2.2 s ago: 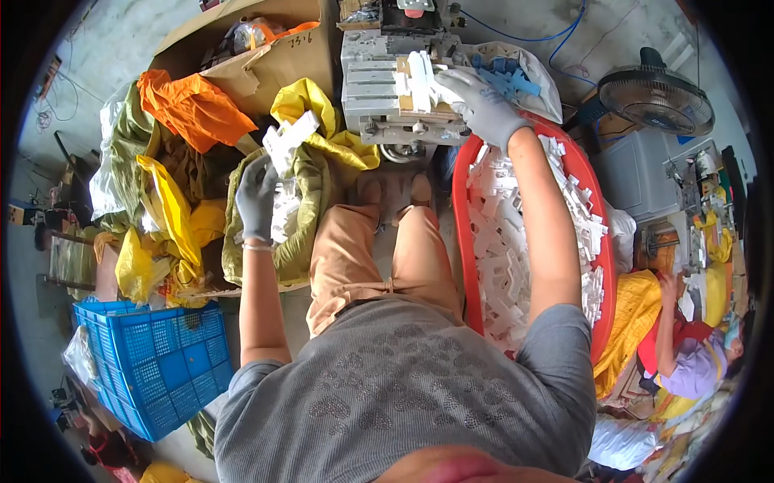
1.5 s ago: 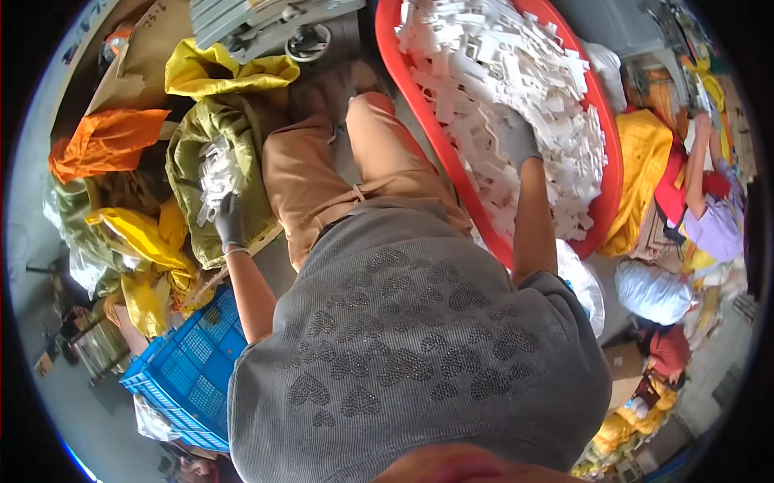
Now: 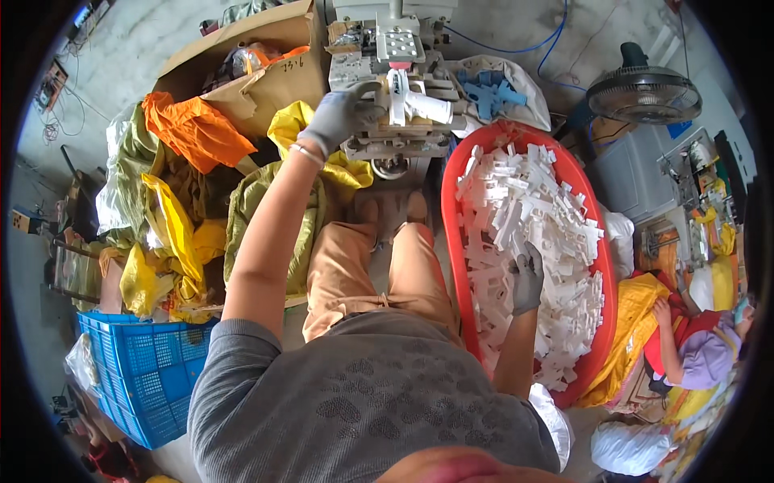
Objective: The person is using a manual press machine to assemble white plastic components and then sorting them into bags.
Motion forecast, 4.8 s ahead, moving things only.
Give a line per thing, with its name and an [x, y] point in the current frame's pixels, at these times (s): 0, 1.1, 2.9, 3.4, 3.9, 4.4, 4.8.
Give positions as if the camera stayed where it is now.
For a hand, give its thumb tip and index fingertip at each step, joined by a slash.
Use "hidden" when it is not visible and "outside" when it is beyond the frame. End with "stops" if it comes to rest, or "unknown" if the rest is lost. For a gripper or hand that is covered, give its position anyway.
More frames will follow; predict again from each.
white plastic toy gun shell: [509, 232] [416, 102] [416, 102] [337, 108] [273, 222] hidden hidden
white plastic toy gun shell: hidden hidden [512, 240] [441, 105] [411, 106] stops
left hand: [378, 110]/[377, 88] [248, 229]/[244, 226] [383, 105]/[382, 85] [314, 137]/[304, 123] [252, 230]/[245, 224] [277, 227]/[277, 221] [296, 225]/[298, 218]
right hand: [521, 257]/[526, 244] [496, 150]/[492, 138] [518, 264]/[522, 247] [472, 133]/[471, 112] [470, 122]/[469, 108] [484, 291]/[495, 284] [485, 279]/[496, 267]

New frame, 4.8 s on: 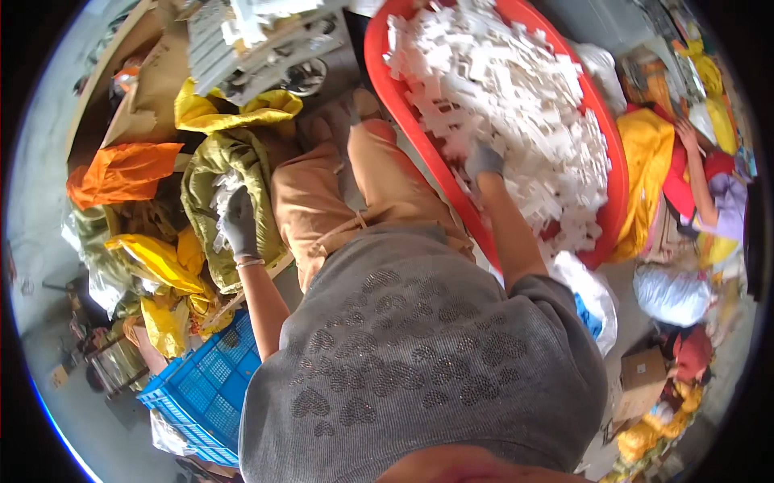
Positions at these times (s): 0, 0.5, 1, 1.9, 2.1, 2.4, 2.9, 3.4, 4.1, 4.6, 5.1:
white plastic toy gun shell: hidden [488, 128] [484, 115] [278, 10] [267, 16] [267, 16] [267, 16] [267, 16] [267, 16] [256, 4] [199, 169]
white plastic toy gun shell: hidden hidden hidden hidden hidden hidden hidden hidden [470, 99] outside [255, 19]
left hand: [244, 194]/[244, 186] [202, 152]/[197, 140] [245, 43]/[232, 21] [213, 229]/[206, 227] [228, 227]/[222, 224] [249, 210]/[248, 205] [265, 219]/[263, 210] [254, 182]/[254, 173] [249, 39]/[237, 18] [223, 41]/[214, 27] [199, 198]/[193, 194]
right hand: [468, 152]/[476, 136] [494, 155]/[494, 132] [497, 140]/[498, 118] [324, 7]/outside [382, 7]/outside [456, 129]/[456, 117] [428, 111]/[427, 100] [490, 165]/[493, 153] [492, 116]/[491, 99] [417, 10]/outside [324, 6]/outside

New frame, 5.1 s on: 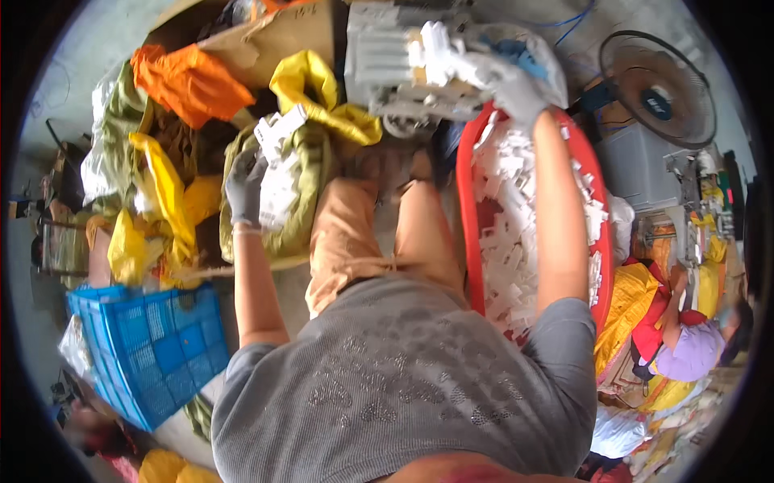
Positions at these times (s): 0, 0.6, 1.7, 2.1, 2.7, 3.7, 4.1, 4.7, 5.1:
white plastic toy gun shell: [278, 130] [284, 169] [284, 169] hidden hidden hidden hidden hidden hidden
white plastic toy gun shell: [447, 58] [453, 65] [453, 65] [453, 65] [434, 28] [292, 168] [292, 168] hidden hidden
white plastic toy gun shell: hidden hidden hidden [512, 243] [544, 150] [458, 64] stops
white plastic toy gun shell: hidden hidden hidden hidden hidden hidden hidden [510, 238] [515, 204]
left hand: [265, 156]/[258, 148] [281, 231]/[280, 226] [287, 197]/[289, 190] [338, 97]/[340, 84] [394, 47]/[387, 28] [289, 190]/[290, 185] [309, 188]/[309, 181] [319, 132]/[319, 120] [409, 62]/[407, 39]
right hand: [481, 81]/[472, 62] [522, 262]/[525, 257] [494, 275]/[503, 255] [504, 259]/[516, 247] [545, 182]/[547, 165] [504, 238]/[508, 228] [492, 249]/[504, 229] [511, 256]/[518, 245] [523, 232]/[527, 216]

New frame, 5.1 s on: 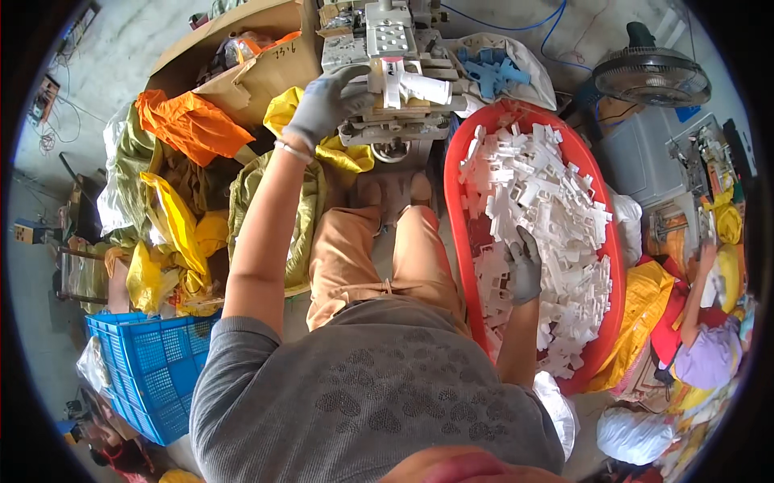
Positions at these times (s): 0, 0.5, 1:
white plastic toy gun shell: [410, 85] [339, 82] [268, 188]
white plastic toy gun shell: [503, 217] [452, 90] [410, 82]
left hand: [368, 94]/[363, 71] [313, 114]/[304, 98] [255, 214]/[250, 207]
right hand: [515, 245]/[518, 228] [486, 122]/[486, 103] [453, 90]/[451, 66]

